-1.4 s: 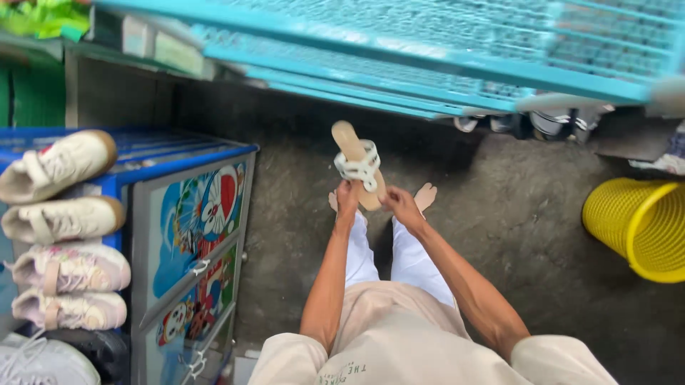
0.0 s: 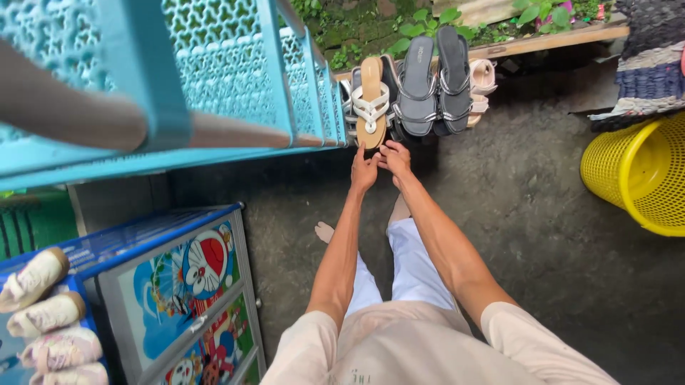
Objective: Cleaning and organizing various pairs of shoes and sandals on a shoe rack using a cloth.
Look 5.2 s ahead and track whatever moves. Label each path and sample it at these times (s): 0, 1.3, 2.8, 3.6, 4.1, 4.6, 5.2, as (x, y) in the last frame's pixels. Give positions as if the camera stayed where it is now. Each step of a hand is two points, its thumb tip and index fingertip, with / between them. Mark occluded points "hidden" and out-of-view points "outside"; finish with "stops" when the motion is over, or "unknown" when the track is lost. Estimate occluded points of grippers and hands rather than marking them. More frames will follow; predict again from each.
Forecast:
gray and yellow cloth: hidden outside outside (52, 298) (175, 299) (363, 212) outside
left hand: (379, 152)/(363, 139) (60, 320)/(66, 316) outside (63, 280)/(72, 273) (204, 265)/(202, 242) (371, 177)/(367, 163) outside
right hand: (382, 145)/(385, 141) (86, 302)/(75, 287) outside (119, 269)/(143, 270) (188, 275)/(187, 229) (365, 205)/(369, 165) outside

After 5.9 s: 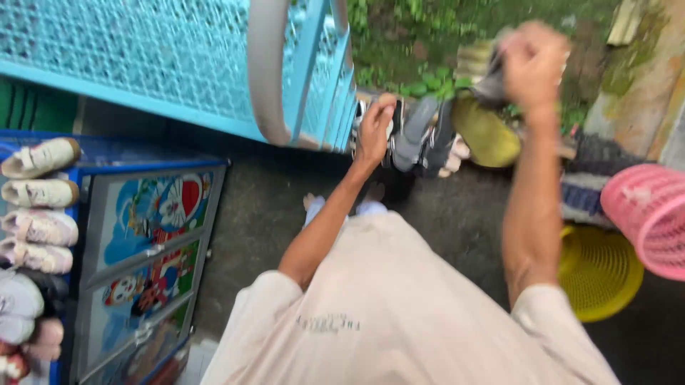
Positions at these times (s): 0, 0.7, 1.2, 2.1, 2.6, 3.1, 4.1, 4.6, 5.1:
gray and yellow cloth: (489, 107) (488, 118) (337, 189) (134, 132) outside outside outside outside outside
left hand: (390, 109)/(394, 102) (389, 111)/(392, 97) (329, 199)/(296, 141) outside outside outside outside outside outside
right hand: (513, 44)/(513, 55) (488, 43)/(494, 42) (332, 186)/(334, 186) unknown

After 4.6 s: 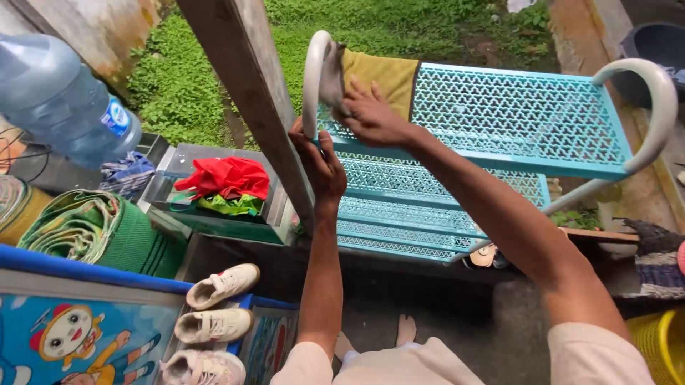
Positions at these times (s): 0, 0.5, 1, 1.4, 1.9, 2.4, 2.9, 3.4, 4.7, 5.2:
gray and yellow cloth: (369, 83) (335, 49) (369, 69) (350, 82) (583, 133) outside (613, 124) (611, 243) (506, 197) (399, 165)
left hand: (322, 131)/(307, 118) (323, 125)/(309, 113) (313, 123)/(300, 112) (307, 126)/(300, 114) (321, 140)/(309, 124) (346, 142)/(317, 128) (565, 148)/(550, 126) (537, 137)/(518, 110) (358, 143)/(347, 123) (360, 141)/(352, 122)
right hand: (352, 120)/(344, 106) (330, 28)/(324, 24) (324, 73)/(316, 63) (323, 116)/(309, 100) (538, 155)/(542, 146) outside (639, 149)/(634, 156) (655, 233)/(638, 218) (518, 168)/(521, 166) (348, 183)/(337, 157)

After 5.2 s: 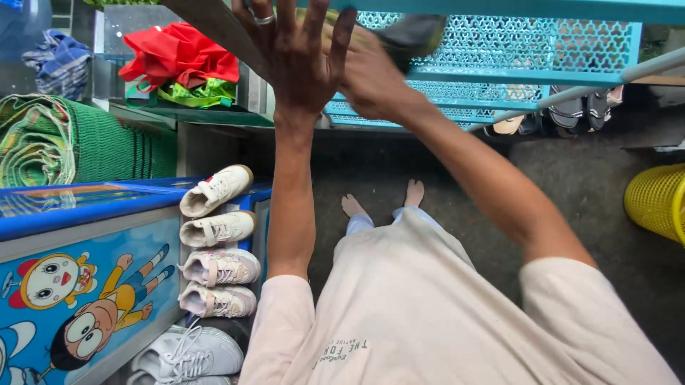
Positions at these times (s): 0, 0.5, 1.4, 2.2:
gray and yellow cloth: (405, 34) (498, 36) hidden (394, 80)
right hand: (336, 70)/(315, 32) (416, 64)/(404, 41) (357, 79)/(352, 78) (377, 104)/(376, 93)

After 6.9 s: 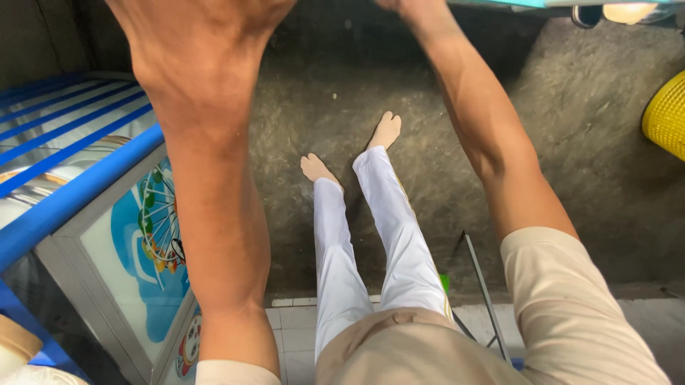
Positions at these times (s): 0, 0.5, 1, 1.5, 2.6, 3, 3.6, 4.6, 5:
gray and yellow cloth: hidden hidden (472, 68) (683, 81) (633, 126) outside hidden outside outside

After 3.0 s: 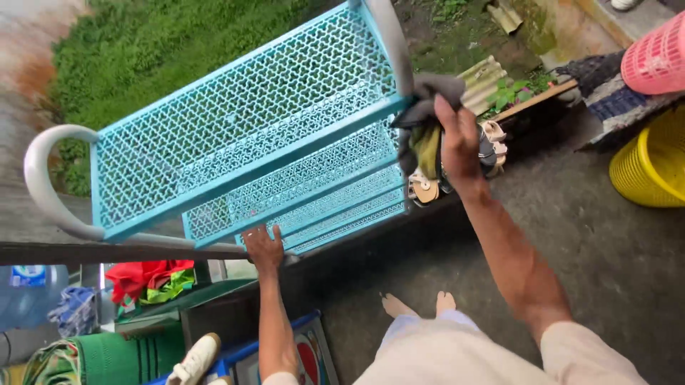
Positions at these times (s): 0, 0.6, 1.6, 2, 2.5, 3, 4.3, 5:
gray and yellow cloth: (426, 123) (397, 67) (364, 111) (392, 122) (270, 255) (56, 323) (226, 266) hidden
left hand: (274, 221)/(261, 216) (350, 145)/(338, 130) (316, 25)/(274, 33) (325, 36)/(289, 22) (289, 264)/(259, 255) (70, 310)/(55, 314) (232, 263)/(240, 265) (231, 208)/(231, 203)
right hand: (442, 98)/(419, 105) (408, 56)/(394, 64) (368, 114)/(367, 114) (400, 120)/(394, 121) (288, 268)/(274, 255) (42, 301)/(17, 287) (61, 251)/(74, 240) (48, 253)/(53, 243)

